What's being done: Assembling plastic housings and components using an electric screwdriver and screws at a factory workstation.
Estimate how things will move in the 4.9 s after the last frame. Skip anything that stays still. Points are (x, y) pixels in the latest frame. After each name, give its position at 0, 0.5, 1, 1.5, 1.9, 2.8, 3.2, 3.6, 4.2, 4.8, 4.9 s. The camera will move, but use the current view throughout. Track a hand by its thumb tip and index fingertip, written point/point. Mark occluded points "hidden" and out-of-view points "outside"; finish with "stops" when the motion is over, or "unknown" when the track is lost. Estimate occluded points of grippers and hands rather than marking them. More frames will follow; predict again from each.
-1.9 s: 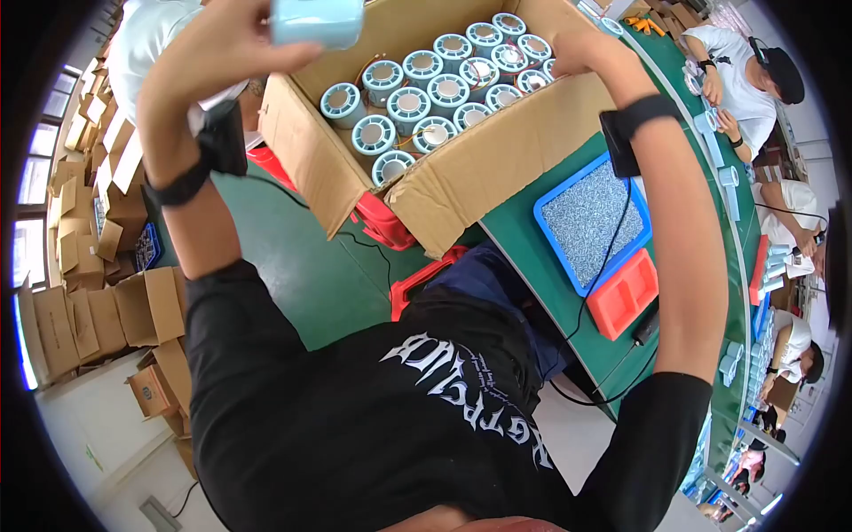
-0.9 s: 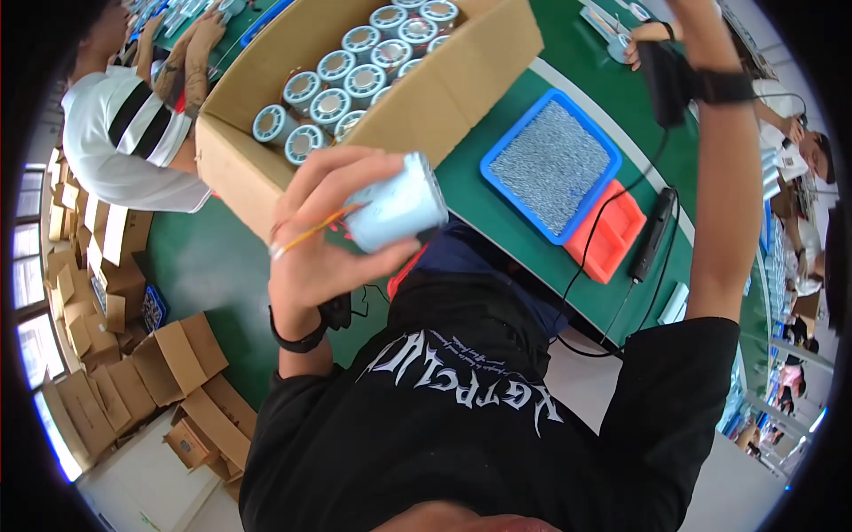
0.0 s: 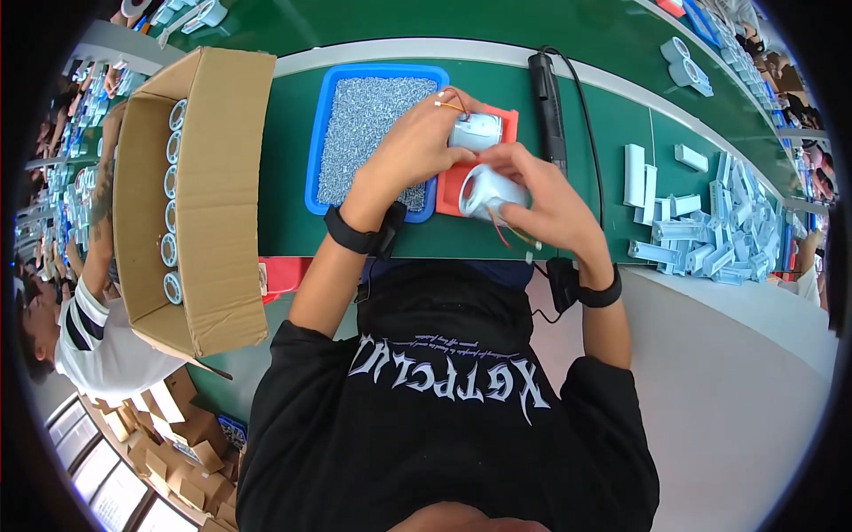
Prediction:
light blue cylindrical motor housing with wires: (493, 194) (475, 192) (467, 195) (473, 191) stops
long light blue plastic handle shell: (634, 174) (634, 174) (634, 174) (634, 167) (618, 167) (584, 128) (558, 107) (535, 141) (523, 125) (489, 118) (486, 116)
left hand: (470, 156)/(477, 111) (464, 160)/(481, 111) (466, 160)/(481, 125) (470, 156)/(483, 122) (473, 145)/(496, 133) (492, 134)/(502, 128) (500, 141)/(505, 135) (499, 141)/(501, 138) (485, 156)/(493, 132) (480, 165)/(474, 122) (482, 165)/(474, 122)
right hand: (502, 211)/(482, 165) (487, 216)/(475, 175) (470, 220)/(474, 180) (629, 177)/(649, 151) (613, 183)/(633, 147) (630, 143)/(572, 80) (545, 127)/(656, 74) (520, 162)/(596, 94) (507, 161)/(574, 79) (492, 147)/(491, 111) (492, 147)/(490, 110)

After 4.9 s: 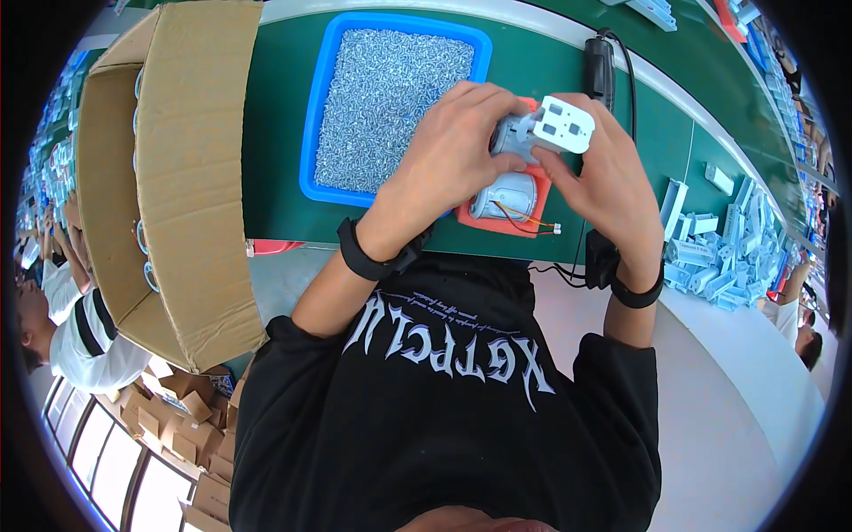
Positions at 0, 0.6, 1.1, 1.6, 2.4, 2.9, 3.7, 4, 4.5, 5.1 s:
long light blue plastic handle shell: (552, 128) (547, 130) (505, 129) (562, 125) stops
long light blue plastic handle shell: hidden hidden hidden hidden (673, 286) (664, 234) (590, 278) (591, 277) (562, 248) (525, 218)
left hand: (518, 162)/(520, 111) (524, 162)/(521, 114) (510, 160)/(502, 116) (500, 157)/(501, 110) (497, 218)/(507, 204) (515, 211)/(526, 197) (514, 217)/(537, 208) (514, 218)/(534, 205) (502, 218)/(519, 191) (483, 212)/(505, 171)
right hand: (540, 152)/(548, 110) (534, 154)/(551, 118) (507, 152)/(524, 114) (657, 180)/(686, 156) (659, 269)/(680, 254) (676, 217)/(659, 163) (543, 275)/(589, 225) (537, 263)/(576, 222) (525, 234)/(547, 201) (527, 222)/(521, 185)

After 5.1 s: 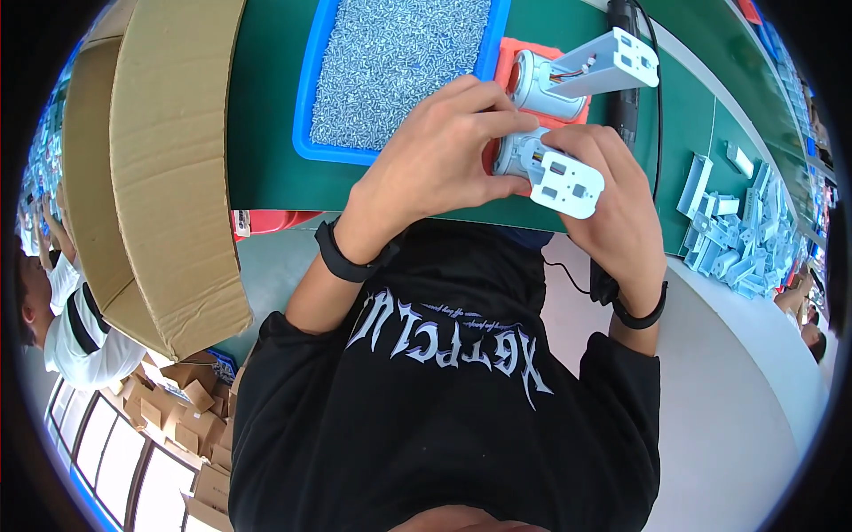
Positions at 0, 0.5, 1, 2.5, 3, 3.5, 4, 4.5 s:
long light blue plastic handle shell: (558, 178) (577, 173) (586, 181) stops
black electric screwdriver: (623, 88) (623, 88) (623, 88) hidden (796, 328) (789, 345) (774, 362) (759, 340)
left hand: (505, 174)/(532, 127) (514, 184)/(534, 127) (478, 137)/(480, 88) (533, 180)/(534, 173) (543, 172)/(553, 163) (547, 180)/(559, 173) (490, 140)/(497, 122) (453, 124)/(455, 114)
right hand: (556, 186)/(553, 141) (547, 180)/(545, 135) (455, 513)/outside unknown

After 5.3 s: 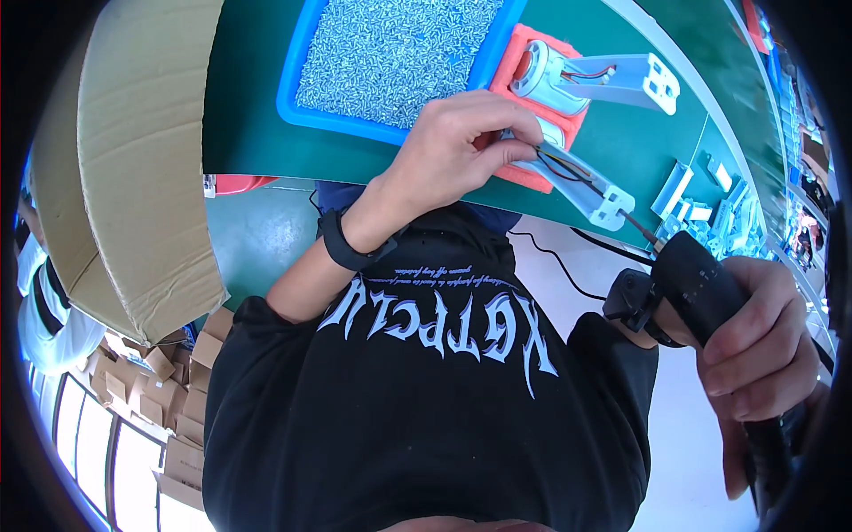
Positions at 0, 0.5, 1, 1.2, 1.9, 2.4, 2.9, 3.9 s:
black electric screwdriver: (732, 339) (760, 349) (749, 351) (744, 343) (748, 339) (747, 312) (765, 327) (740, 341)
left hand: (527, 151)/(534, 136) (528, 158)/(546, 156) (474, 114)/(489, 99) (440, 117)/(442, 111) (505, 127)/(512, 123) (519, 138)/(527, 122) (521, 143)/(536, 139) (447, 105)/(460, 96)
right hand: (704, 454)/(738, 409) (757, 466)/(778, 423) (730, 462)/(762, 428) (707, 443)/(752, 425) (718, 452)/(760, 419) (735, 456)/(770, 391) (766, 455)/(784, 397) (733, 474)/(767, 425)

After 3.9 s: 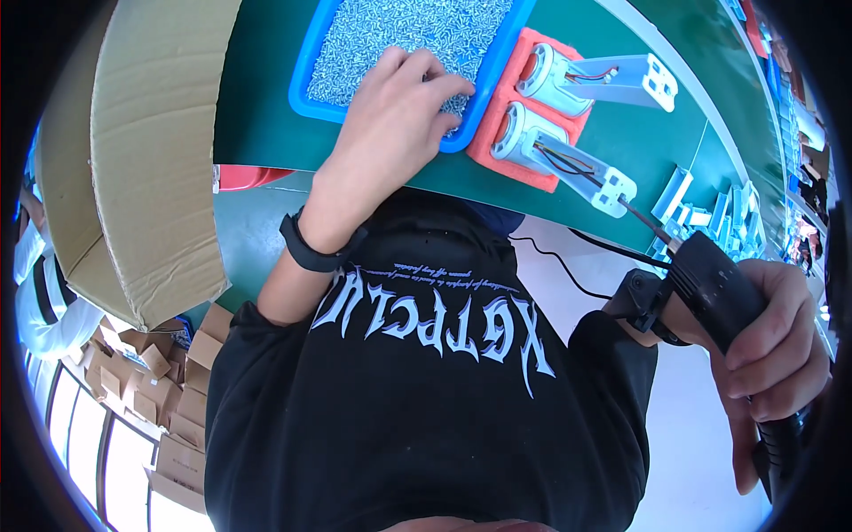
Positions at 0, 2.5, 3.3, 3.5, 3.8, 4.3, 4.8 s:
black electric screwdriver: (740, 335) (803, 298) (801, 303) (790, 283) (791, 279) (787, 267) (786, 242)
left hand: (457, 107)/(470, 98) (580, 102)/(602, 100) (572, 94)/(601, 96) (526, 72)/(548, 64) (451, 91)/(458, 85) (458, 58)/(462, 53) (567, 86)/(579, 77)

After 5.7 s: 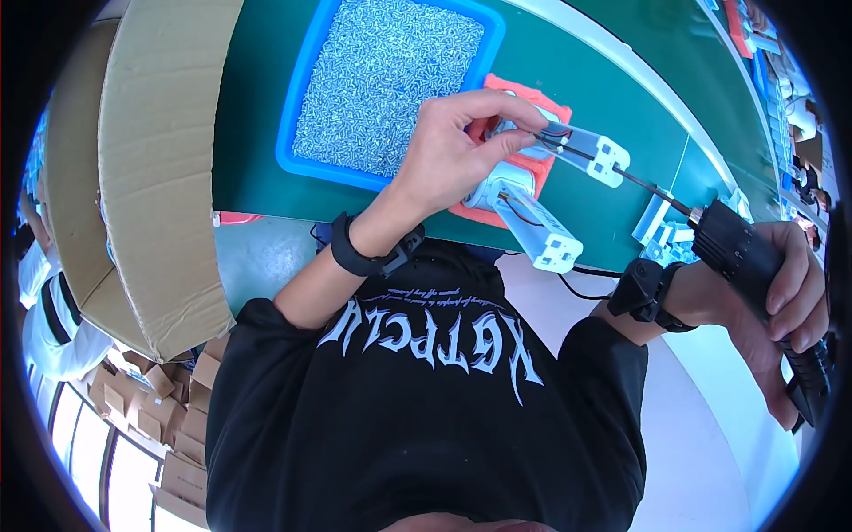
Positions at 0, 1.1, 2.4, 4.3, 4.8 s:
black electric screwdriver: (762, 286) (751, 285) (753, 250) (737, 299) (801, 337)
left hand: (522, 142)/(536, 124) (424, 147)/(427, 141) (514, 128)/(517, 121) (524, 155)/(542, 125) (504, 145)/(518, 91)

